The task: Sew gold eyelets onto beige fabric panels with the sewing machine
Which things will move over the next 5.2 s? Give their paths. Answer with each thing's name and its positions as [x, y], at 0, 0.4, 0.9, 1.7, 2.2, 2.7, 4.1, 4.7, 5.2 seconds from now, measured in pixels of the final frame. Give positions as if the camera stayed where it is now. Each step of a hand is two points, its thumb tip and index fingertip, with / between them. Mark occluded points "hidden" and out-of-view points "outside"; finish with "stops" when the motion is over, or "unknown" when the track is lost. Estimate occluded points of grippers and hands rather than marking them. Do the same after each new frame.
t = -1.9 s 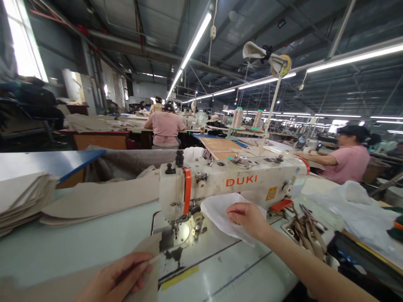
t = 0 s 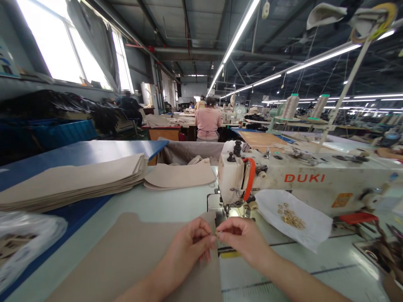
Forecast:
beige fabric panel: [139, 262] [139, 262] [139, 262] [139, 262] [139, 262] [139, 262] [156, 276] [158, 265] [161, 260]
small gold ring: [217, 235] [217, 236] [217, 232] [216, 235] [216, 236] [218, 238] [225, 228] hidden hidden
short beige fabric strip: [213, 237] [216, 238] [212, 234] [213, 237] [213, 237] [216, 238] [222, 229] hidden hidden
left hand: [217, 236]/[210, 238] [222, 236]/[212, 239] [219, 234]/[215, 234] [217, 241]/[206, 241] [215, 237]/[207, 237] [211, 236]/[211, 238] [219, 233]/[221, 244] [220, 234]/[221, 244] [224, 232]/[224, 241]
right hand: [219, 237]/[217, 233] [216, 236]/[218, 234] [217, 231]/[217, 232] [222, 240]/[221, 243] [219, 239]/[217, 237] [222, 241]/[220, 244] [226, 232]/[225, 238] [226, 261]/[227, 258] [227, 266]/[225, 265]

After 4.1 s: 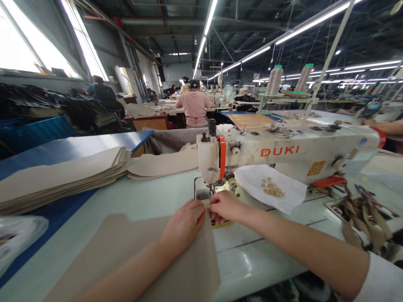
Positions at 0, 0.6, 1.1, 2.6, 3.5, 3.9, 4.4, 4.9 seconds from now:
beige fabric panel: [139, 256] [141, 245] [145, 238] [138, 245] [160, 220] [164, 213] [161, 216] [162, 217]
left hand: [203, 212]/[205, 221] [204, 212]/[204, 221] [206, 211]/[208, 218] [205, 216]/[211, 217] [213, 200]/[218, 202] [212, 198]/[217, 198] [212, 199]/[217, 199] [210, 203]/[215, 198]
right hand: [210, 210]/[209, 215] [209, 234]/[210, 232] [210, 238]/[209, 237] [210, 228]/[209, 227] [218, 212]/[216, 212] [218, 210]/[216, 209] [218, 209]/[216, 209] [218, 213]/[217, 213]

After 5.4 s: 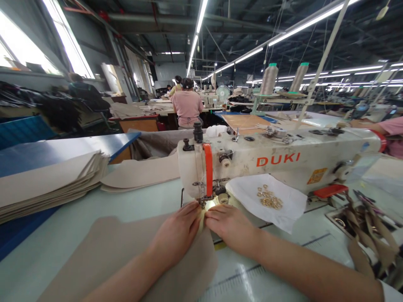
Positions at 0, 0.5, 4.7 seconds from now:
beige fabric panel: [133, 250] [127, 261] outside
beige fabric panel: [142, 172] [142, 172] outside
left hand: [200, 218]/[205, 210] [200, 216]/[205, 214] [68, 293]/[79, 281]
right hand: [209, 230]/[208, 229] [210, 227]/[206, 226] [178, 281]/[154, 275]

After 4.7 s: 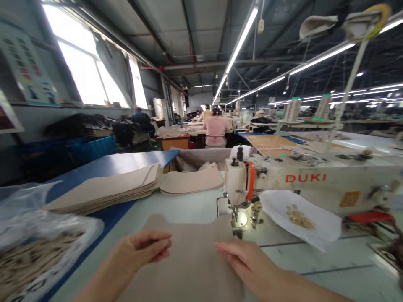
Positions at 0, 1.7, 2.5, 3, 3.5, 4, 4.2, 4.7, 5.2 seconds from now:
beige fabric panel: [186, 260] [172, 251] stops
short beige fabric strip: hidden [223, 224] [232, 235] [231, 233] [229, 233] [227, 235] [229, 238] [230, 234] [230, 231]
left hand: [172, 240]/[169, 240] [225, 229]/[224, 229] [227, 238]/[230, 245] [228, 237]/[230, 247] [232, 230]/[228, 230] [234, 234]/[230, 234] [229, 241]/[229, 241] [228, 239]/[225, 238] [232, 234]/[225, 232]

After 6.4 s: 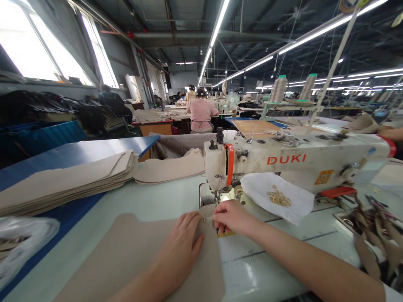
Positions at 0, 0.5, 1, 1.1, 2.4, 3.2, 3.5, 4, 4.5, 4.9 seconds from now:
beige fabric panel: [142, 258] [140, 258] [142, 259] [143, 258] [147, 251] [143, 254] [156, 238] [164, 228] [165, 226] [162, 230]
left hand: [201, 233]/[205, 220] [208, 221]/[212, 227] [209, 219]/[211, 228] [208, 219]/[212, 227] [212, 217]/[213, 226] [210, 222]/[216, 224] [218, 212]/[222, 215] [219, 204]/[222, 206] [219, 203]/[222, 206] [217, 206]/[224, 205]
right hand: [214, 221]/[214, 222] [211, 219]/[214, 221] [217, 216]/[216, 222] [220, 216]/[218, 221] [215, 251]/[215, 250] [215, 236]/[216, 235] [222, 224]/[222, 225] [224, 216]/[223, 217] stops

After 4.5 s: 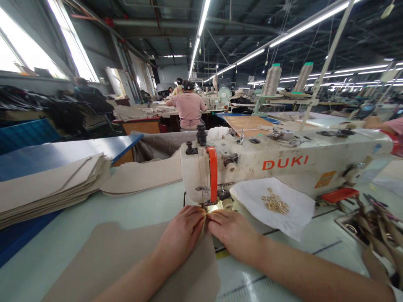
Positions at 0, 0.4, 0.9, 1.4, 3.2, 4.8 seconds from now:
beige fabric panel: [132, 258] [127, 265] [125, 266] [130, 255] [80, 203] outside
left hand: [205, 218]/[210, 221] [203, 223]/[211, 220] [200, 228]/[208, 218] [201, 225]/[209, 218] [29, 228]/[68, 189] outside/[9, 202]
right hand: [211, 233]/[210, 234] [211, 233]/[210, 233] [211, 240]/[210, 239] [211, 235]/[210, 235] [197, 265]/[194, 266] unknown

